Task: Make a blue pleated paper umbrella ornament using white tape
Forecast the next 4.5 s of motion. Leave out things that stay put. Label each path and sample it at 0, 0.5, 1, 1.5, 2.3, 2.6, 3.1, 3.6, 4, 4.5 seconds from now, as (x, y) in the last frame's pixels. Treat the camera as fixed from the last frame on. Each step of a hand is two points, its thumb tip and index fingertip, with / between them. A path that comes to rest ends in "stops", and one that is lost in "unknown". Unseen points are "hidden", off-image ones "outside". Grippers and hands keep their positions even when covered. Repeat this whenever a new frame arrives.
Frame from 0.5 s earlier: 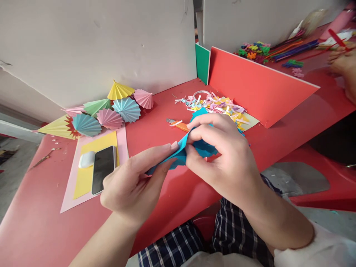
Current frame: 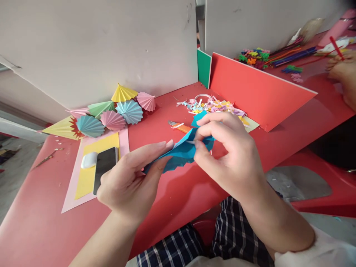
blue pleated paper ornament: (181, 154) (175, 154) (175, 150) (179, 159) (181, 164) (183, 165) (182, 164) (182, 165) (182, 165) (182, 162)
white tape backing strip: (191, 142) (206, 131) (214, 120) hidden hidden hidden hidden hidden hidden hidden
left hand: (165, 157)/(159, 145) (154, 149)/(145, 139) (154, 148)/(146, 137) (165, 150)/(165, 139) (171, 153)/(177, 146) (171, 153)/(176, 147) (174, 153)/(178, 147) stops
right hand: (203, 141)/(198, 147) (222, 129)/(219, 132) (221, 126)/(218, 126) (194, 146)/(190, 147) (191, 143)/(191, 146) (190, 141)/(194, 142) (186, 146)/(189, 147) (186, 144)/(188, 146) (188, 145)/(186, 141) (184, 148)/(177, 142)

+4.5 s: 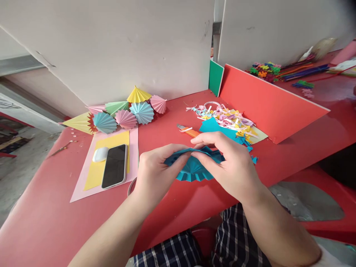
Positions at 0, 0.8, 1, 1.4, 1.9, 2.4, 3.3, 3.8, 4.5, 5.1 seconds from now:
blue pleated paper ornament: (194, 164) (191, 165) (191, 165) (191, 164) (190, 165) stops
left hand: (187, 154)/(190, 151) (110, 168)/(118, 162) (108, 168)/(117, 162) (106, 166)/(111, 156) (113, 166)/(119, 157) (108, 165)/(115, 157) (113, 165)/(119, 157) (114, 165)/(120, 157) (113, 164)/(120, 157) (132, 163)/(134, 150)
right hand: (197, 151)/(192, 145) (198, 146)/(195, 138) (196, 146)/(196, 136) (199, 145)/(199, 138) (194, 145)/(199, 137) (196, 145)/(200, 137) (197, 147)/(191, 131) (198, 146)/(191, 130) (198, 146)/(194, 134) (194, 148)/(192, 141)

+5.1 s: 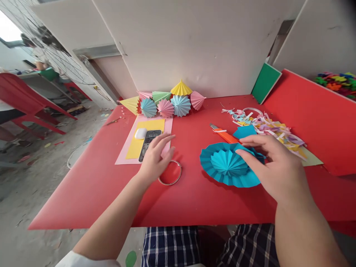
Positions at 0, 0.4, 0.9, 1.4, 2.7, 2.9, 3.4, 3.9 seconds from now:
blue pleated paper ornament: (230, 164) (224, 170) (219, 166) (218, 165) (217, 169) (217, 167) (215, 164) (213, 163)
white tape backing strip: hidden hidden hidden hidden hidden (225, 157) (231, 153) (255, 131)
left hand: (172, 147)/(175, 137) (221, 159)/(224, 149) (204, 155)/(206, 153) (202, 162)/(208, 157) (207, 162)/(209, 160) (206, 160)/(207, 159) (203, 160)/(206, 158) (200, 157)/(202, 156)
right hand: (241, 149)/(241, 142) (229, 156)/(226, 148) (236, 153)/(231, 147) (234, 160)/(229, 156) (235, 157)/(230, 157) (237, 156)/(231, 156) (244, 153)/(239, 152) (273, 138)/(269, 134)

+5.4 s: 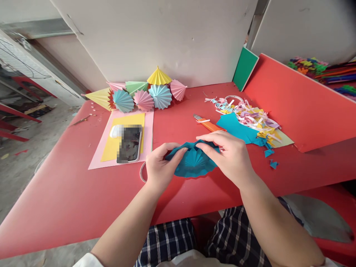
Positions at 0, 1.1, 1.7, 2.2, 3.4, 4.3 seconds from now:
blue pleated paper ornament: (194, 159) (195, 161) (196, 165) (198, 158) (199, 153) (198, 155)
left hand: (183, 149)/(181, 150) (185, 150)/(186, 150) (186, 151)/(187, 142) (187, 152)/(189, 149) (187, 147)/(184, 147) (187, 150)/(188, 150)
right hand: (201, 144)/(198, 142) (198, 146)/(195, 148) (195, 147)/(194, 149) (199, 149)/(199, 148) (210, 144)/(210, 137) (203, 147)/(200, 145)

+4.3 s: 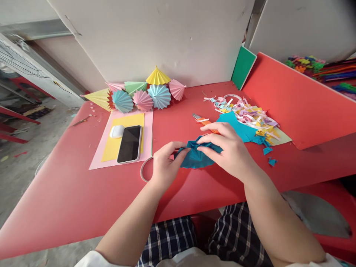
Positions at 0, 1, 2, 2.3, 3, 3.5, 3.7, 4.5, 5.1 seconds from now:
blue pleated paper ornament: (197, 154) (196, 163) (196, 160) stops
left hand: (186, 149)/(187, 149) (186, 150)/(189, 144) (187, 156)/(194, 154) (187, 155)/(194, 153) (187, 156)/(195, 154) (187, 156)/(195, 153) (187, 156)/(195, 153) (188, 155)/(196, 152) (186, 151)/(190, 150)
right hand: (202, 146)/(199, 144) (196, 155)/(193, 151) (204, 149)/(197, 151) (203, 148)/(198, 151) (203, 147)/(199, 152) (203, 147)/(199, 151) (202, 147)/(199, 151) (205, 147)/(201, 150) (217, 143)/(213, 147)

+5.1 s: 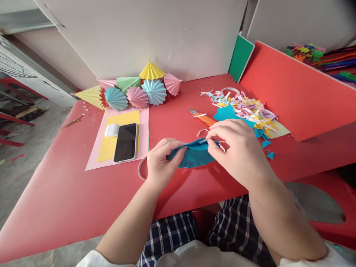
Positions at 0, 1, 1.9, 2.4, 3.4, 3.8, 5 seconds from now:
left hand: (182, 148)/(187, 147) (178, 146)/(180, 146) (185, 148)/(186, 147) (184, 148)/(186, 148) (183, 146)/(183, 148) (187, 150)/(186, 148) (184, 147)/(183, 147)
right hand: (214, 139)/(210, 143) (207, 146)/(202, 141) (199, 143)/(198, 145) (200, 142)/(200, 144) (200, 149)/(199, 144) (202, 147)/(202, 148) (215, 136)/(213, 139)

